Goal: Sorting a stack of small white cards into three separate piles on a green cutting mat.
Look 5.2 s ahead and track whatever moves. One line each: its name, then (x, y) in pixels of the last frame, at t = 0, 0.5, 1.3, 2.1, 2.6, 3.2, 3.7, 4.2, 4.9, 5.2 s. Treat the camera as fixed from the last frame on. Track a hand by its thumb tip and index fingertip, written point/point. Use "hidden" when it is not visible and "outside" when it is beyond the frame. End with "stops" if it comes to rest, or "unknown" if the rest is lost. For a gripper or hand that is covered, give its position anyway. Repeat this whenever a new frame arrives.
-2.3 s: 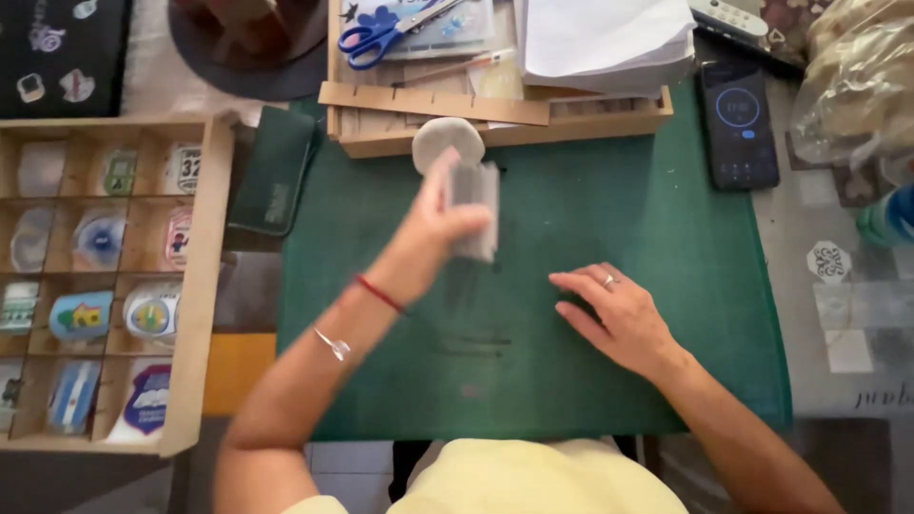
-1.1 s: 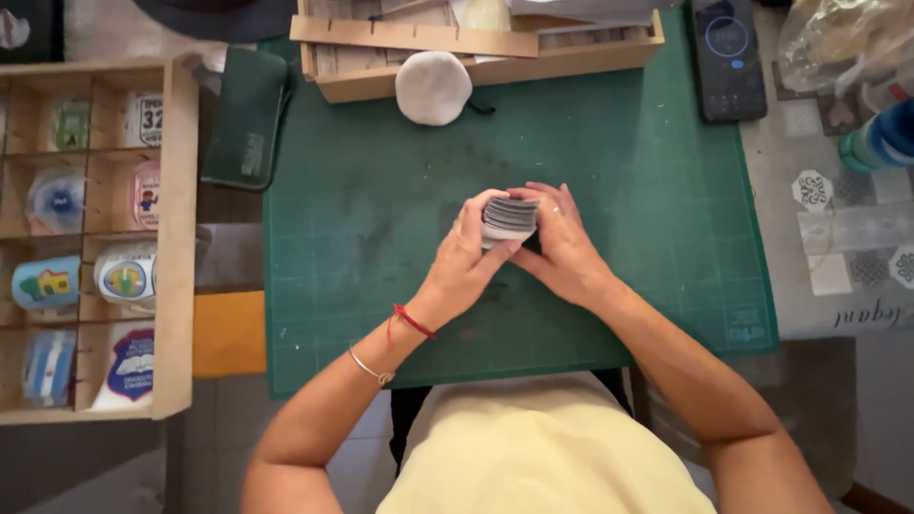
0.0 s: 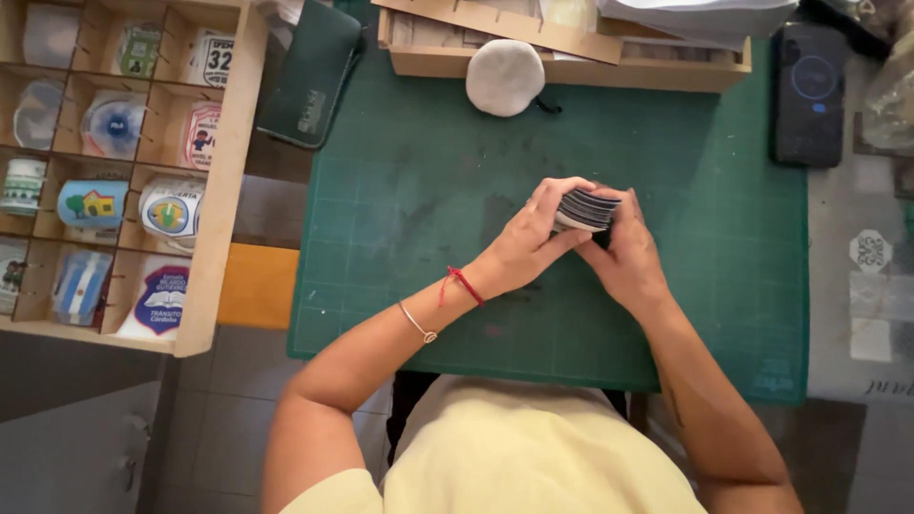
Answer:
stack of white cards: (586, 213) (570, 202) (550, 217) (548, 214) (550, 203) (547, 212) (548, 205) (554, 206) (583, 214) (602, 191)
smaller stack of white cards: hidden hidden hidden hidden hidden hidden hidden hidden (539, 221) (486, 166)
single white card: hidden hidden hidden (593, 179) (625, 171) (631, 151) (631, 151) hidden hidden hidden
single white card: hidden hidden hidden hidden hidden (568, 215) (626, 176) (608, 193) stops
left hand: (593, 237)/(591, 186) (585, 223)/(571, 182) (572, 214)/(576, 174) (570, 205)/(559, 174) (560, 200)/(554, 159) (577, 207)/(558, 160) (564, 198)/(548, 156) (553, 193)/(560, 160) (547, 176)/(568, 181) (505, 154)/(496, 130)
right hand: (571, 238)/(593, 199) (562, 239)/(585, 181) (570, 242)/(605, 168) (581, 200)/(584, 213) (610, 192)/(636, 171) (575, 209)/(590, 212) (645, 173)/(665, 129) (611, 181)/(628, 133) (553, 264)/(599, 147) (570, 234)/(624, 129)

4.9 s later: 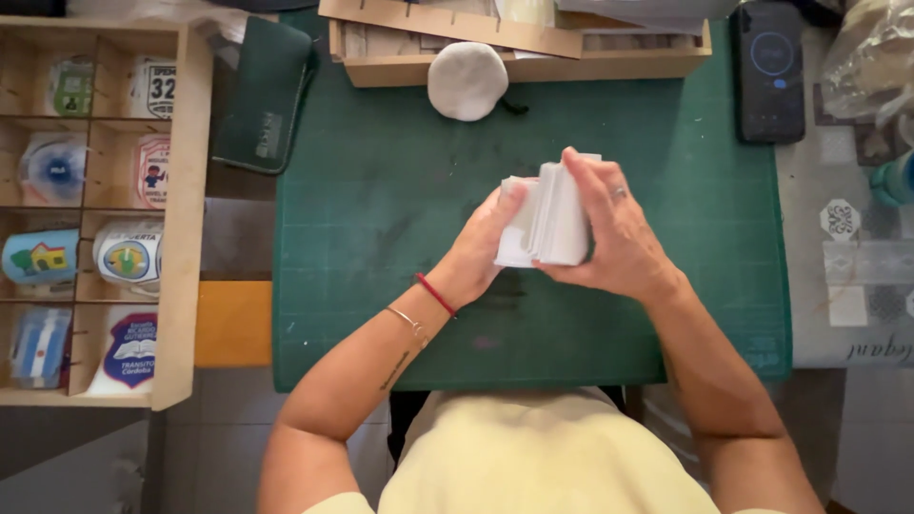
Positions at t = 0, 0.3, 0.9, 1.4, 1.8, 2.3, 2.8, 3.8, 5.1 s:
stack of white cards: (560, 217) (577, 193) (559, 204) (529, 230) (527, 228) (516, 224) (522, 216) (512, 214) (499, 208)
smaller stack of white cards: (517, 226) (456, 175) (441, 185) (430, 189) stops
blue mate cup with straw: (894, 180) (894, 180) (894, 180) (894, 180) (894, 180) outside outside (706, 430) (721, 426)
left hand: (519, 182)/(541, 184) (475, 162)/(462, 138) (464, 149)/(439, 99) (550, 238)/(565, 225) (551, 229)/(563, 208) (535, 212)/(551, 218) (537, 218)/(551, 198) (540, 217)/(538, 195) (531, 208)/(522, 188)
right hand: (536, 271)/(568, 150) (549, 239)/(592, 129) (540, 250)/(568, 147) (560, 291)/(600, 167) outside outside (861, 205)/outside (638, 503)/(747, 377) (651, 495)/(756, 376)

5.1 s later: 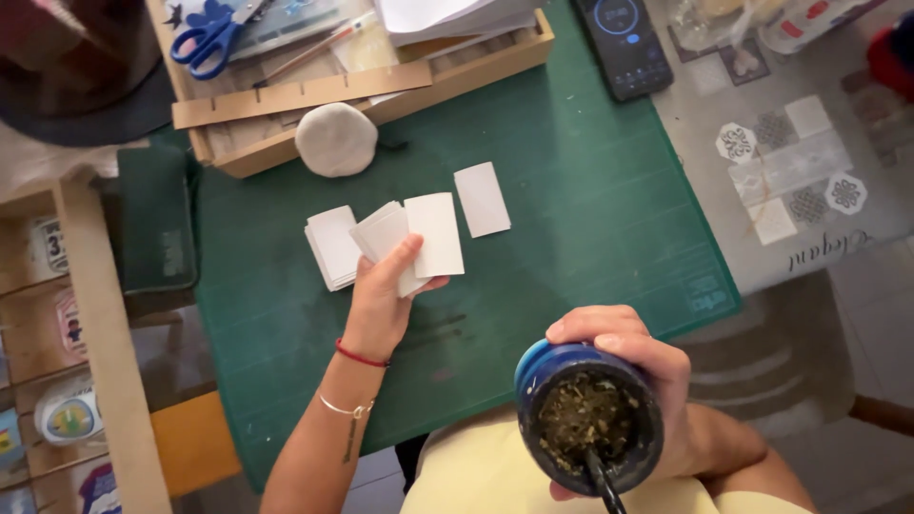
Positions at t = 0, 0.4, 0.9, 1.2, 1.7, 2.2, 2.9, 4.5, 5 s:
stack of white cards: (391, 246) (391, 244) (390, 245) (390, 248) (398, 246) (387, 235) (427, 232) (415, 233) (408, 230)
blue mate cup with straw: (586, 411) (707, 243) (769, 93) (733, 92) stops
single white card: (436, 234) (434, 230) (434, 223) (436, 227) (445, 232) (487, 196) (463, 188) hidden hidden
single white card: hidden hidden hidden hidden hidden hidden (447, 228) (470, 196) (470, 196)
left hand: (416, 237)/(412, 218) (417, 237)/(414, 218) (419, 240)/(421, 215) (418, 241)/(421, 212) (434, 241)/(422, 216) (402, 232)/(413, 199) (459, 222)/(455, 206) (428, 220)/(437, 205) (430, 217)/(438, 204)
right hand: (556, 495)/(608, 351) (665, 300)/(753, 197) (751, 97)/(835, 56) (791, 79)/(859, 30) (471, 225)/(462, 177) (492, 184)/(495, 170) (461, 219)/(468, 197) unknown

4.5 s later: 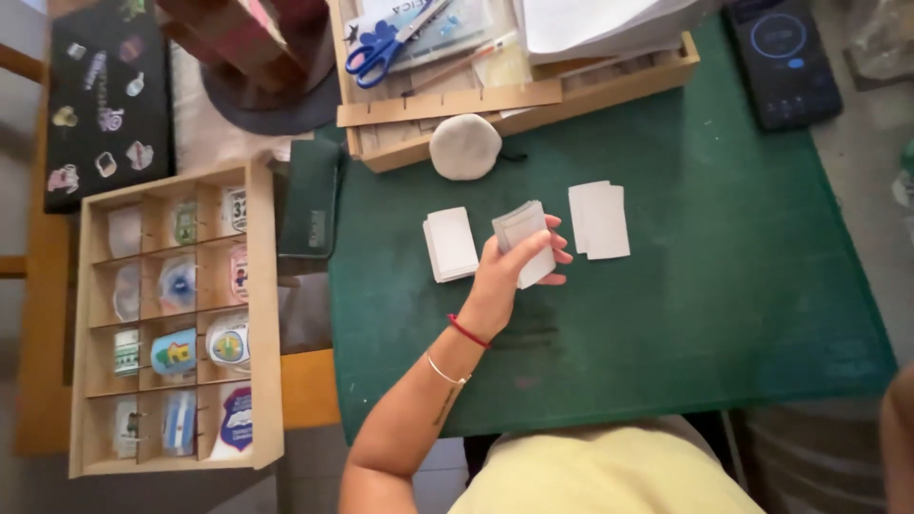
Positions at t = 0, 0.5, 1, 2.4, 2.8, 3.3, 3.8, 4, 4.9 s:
stack of white cards: (524, 243) (518, 239) (519, 232) (526, 243) (539, 254) (522, 237) (531, 251) (537, 251) (521, 237)
single white card: hidden hidden hidden hidden (553, 259) (602, 221) (582, 208) (582, 208) hidden
single white card: hidden hidden hidden hidden hidden hidden hidden (556, 251) (595, 217)
left hand: (540, 232)/(549, 219) (542, 230)/(550, 218) (532, 232)/(549, 201) (555, 238)/(558, 222) (575, 254)/(573, 238) (538, 233)/(553, 209) (564, 246)/(564, 233) (572, 252)/(569, 238) (546, 232)/(555, 218)

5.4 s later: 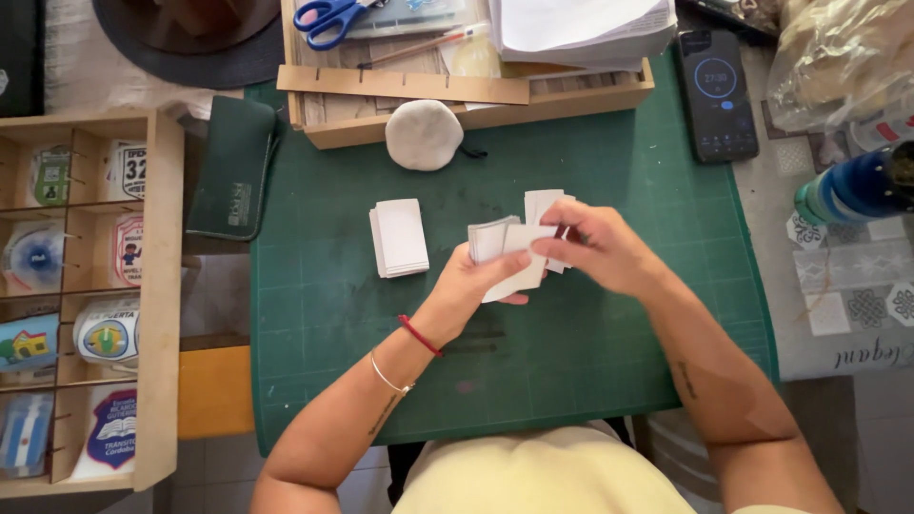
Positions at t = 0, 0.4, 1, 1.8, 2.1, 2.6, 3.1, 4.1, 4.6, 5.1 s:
stack of white cards: (497, 257) (479, 238) (497, 257) (487, 241) (490, 246) (490, 241) (500, 258) (494, 249) (496, 247) (487, 243)
single white card: (521, 260) (554, 231) (549, 222) hidden hidden hidden hidden hidden hidden hidden
single white card: hidden hidden (516, 259) (558, 236) (545, 225) (545, 225) (545, 225) hidden hidden hidden
single white card: hidden hidden hidden hidden hidden hidden (525, 258) (547, 234) stops
left hand: (533, 258)/(533, 243) (496, 234)/(514, 215) (530, 255)/(532, 246) (510, 241)/(517, 225) (520, 243)/(515, 236) (516, 236)/(514, 229) (529, 259)/(525, 248) (525, 247)/(523, 240) (520, 247)/(523, 238) (506, 244)/(516, 224)
right hand: (538, 248)/(543, 238) (565, 224)/(564, 203) (542, 232)/(545, 223) (570, 221)/(564, 204) (556, 231)/(562, 193) (551, 271)/(541, 185) (531, 250)/(538, 218) (551, 245)/(549, 185) (550, 252)/(542, 184) (563, 211)/(561, 189)

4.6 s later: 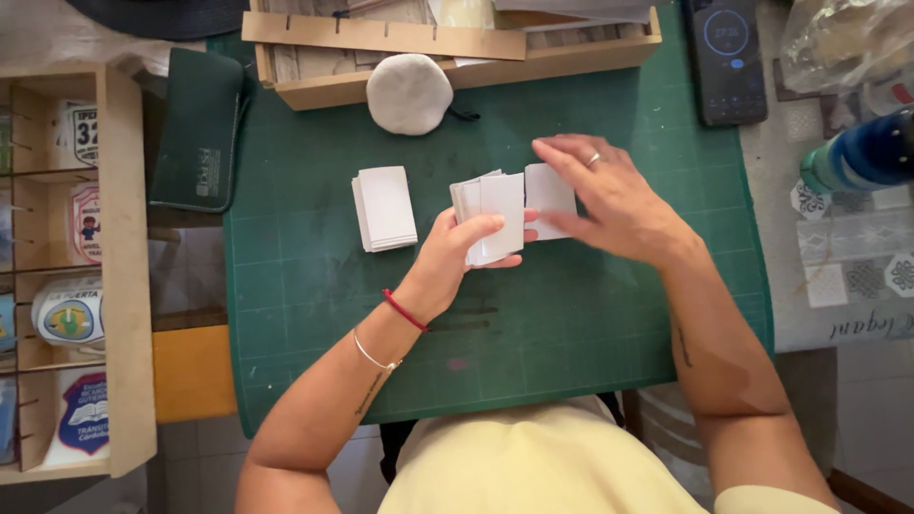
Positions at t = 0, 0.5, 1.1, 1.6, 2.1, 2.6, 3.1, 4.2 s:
single white card: hidden (565, 186) (546, 201) (546, 201) hidden hidden hidden hidden
single white card: hidden hidden (505, 227) (574, 183) (554, 200) hidden hidden hidden
single white card: hidden hidden hidden hidden (501, 226) (560, 193) (555, 201) hidden
single white card: hidden hidden hidden hidden hidden hidden (493, 214) (553, 200)
left hand: (515, 217)/(518, 206) (500, 214)/(510, 192) (524, 223)/(519, 215) (488, 206)/(509, 187) (520, 220)/(520, 213) (497, 209)/(515, 185) (506, 211)/(516, 198) (490, 204)/(509, 184)
right hand: (546, 222)/(538, 148) (560, 177)/(559, 154) (547, 178)/(549, 165) (577, 167)/(573, 147) (548, 182)/(552, 157) (563, 171)/(560, 150) (561, 185)/(562, 166) (565, 187)/(568, 164)

